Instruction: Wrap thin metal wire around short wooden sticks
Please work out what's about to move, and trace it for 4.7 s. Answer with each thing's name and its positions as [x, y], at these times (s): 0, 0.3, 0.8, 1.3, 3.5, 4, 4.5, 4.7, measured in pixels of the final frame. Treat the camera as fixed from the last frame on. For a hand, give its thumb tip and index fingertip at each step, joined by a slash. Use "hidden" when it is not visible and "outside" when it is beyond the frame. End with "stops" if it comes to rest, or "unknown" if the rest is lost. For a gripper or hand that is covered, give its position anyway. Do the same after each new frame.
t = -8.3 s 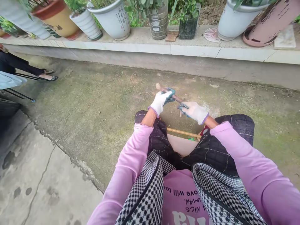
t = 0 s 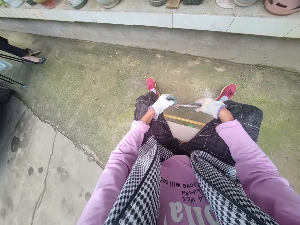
thick wooden stick: [187, 106] [192, 106] [195, 94] [192, 101] [193, 102] [193, 90] [193, 88] [194, 92]
thin short wooden stick: [177, 108] [177, 108] [177, 108] [177, 108] hidden [188, 102] [187, 102] [189, 105]
thin metal wire: [186, 106] [187, 106] [191, 93] [187, 101] [186, 103] [187, 87] [189, 86] [192, 91]
left hand: [176, 104]/[175, 103] [183, 99]/[180, 97] [183, 95]/[183, 96] [182, 97]/[182, 96] unknown
right hand: [194, 110]/[195, 109] [192, 112]/[194, 110] [198, 98]/[200, 98] unknown

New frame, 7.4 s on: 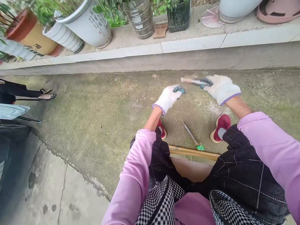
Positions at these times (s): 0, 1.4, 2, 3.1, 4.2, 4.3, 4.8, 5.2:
thick wooden stick: [203, 83] [204, 93] [206, 89] [200, 93] [203, 89] [209, 84] [204, 89] [196, 108]
thin short wooden stick: [190, 133] [188, 131] [189, 131] [192, 131] [186, 131] [184, 131] [185, 130] [181, 129]
thin metal wire: [198, 82] [199, 93] [200, 88] [193, 89] [197, 82] [203, 75] [199, 88] [191, 108]
left hand: [181, 92]/[184, 94] [188, 103]/[189, 105] [191, 102]/[192, 104] [190, 95]/[184, 93] [193, 94]/[192, 95] [192, 101]/[196, 101] [189, 100]/[189, 102] [188, 98]/[187, 98]
right hand: [202, 87]/[203, 86] [202, 98]/[201, 96] [200, 97]/[203, 93] [194, 98]/[193, 97] [194, 83]/[195, 86] [199, 77]/[200, 79] [197, 95]/[201, 93] [191, 116]/[192, 114]

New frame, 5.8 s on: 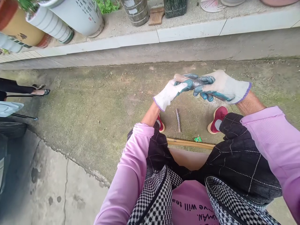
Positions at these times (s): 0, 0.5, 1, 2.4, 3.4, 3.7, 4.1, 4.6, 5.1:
thick wooden stick: [199, 83] [198, 80] [202, 82] [199, 79] [198, 85] [197, 94] [195, 95] [197, 81] [196, 98]
thin short wooden stick: [178, 120] [178, 120] [175, 119] [171, 116] [170, 116] stops
thin metal wire: [195, 83] [192, 77] [195, 82] [194, 78] [192, 84] [192, 94] [189, 95] [191, 81] [189, 98]
left hand: [198, 82]/[192, 80] [193, 73]/[189, 79] [190, 98]/[192, 103] [189, 98]/[190, 101] [187, 100]/[188, 102] [182, 97]/[183, 99] [181, 94]/[183, 95] [185, 96]/[185, 100] [180, 92]/[182, 93]
right hand: [189, 90]/[192, 91] [190, 83]/[199, 87] [201, 87]/[202, 87] [199, 85]/[198, 84] [197, 90]/[198, 90] [199, 97]/[201, 98] [193, 101]/[193, 100] [197, 87]/[198, 85] [195, 103]/[196, 102]

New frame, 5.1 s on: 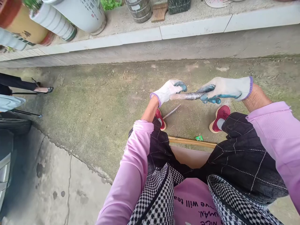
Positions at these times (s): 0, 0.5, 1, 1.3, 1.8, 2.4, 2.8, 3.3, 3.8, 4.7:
thick wooden stick: [198, 96] [201, 68] [202, 95] [203, 97] [201, 77] [198, 98] [202, 69] [199, 82] [196, 101] [199, 77]
thin short wooden stick: [172, 112] [167, 108] [171, 109] [170, 106] [171, 105] [173, 103] [176, 102] [173, 103] [173, 101] [176, 104]
thin metal wire: [192, 96] [196, 65] [196, 95] [196, 97] [194, 77] [192, 98] [197, 65] [193, 82] [190, 102] [193, 76]
left hand: [182, 90]/[184, 91] [185, 94]/[189, 96] [181, 92]/[182, 93] [185, 89]/[186, 90] [188, 97]/[187, 101] [185, 91]/[185, 92] [186, 93]/[188, 96] [181, 91]/[183, 95] [182, 88]/[183, 89] [185, 97]/[190, 99]
right hand: [198, 101]/[198, 100] [199, 76]/[200, 74] [201, 101]/[202, 99] [203, 104]/[201, 100] [201, 85]/[202, 83] [199, 105]/[200, 101] [195, 77]/[203, 75] [198, 89]/[201, 87] [195, 107]/[198, 106] [198, 83]/[199, 81]

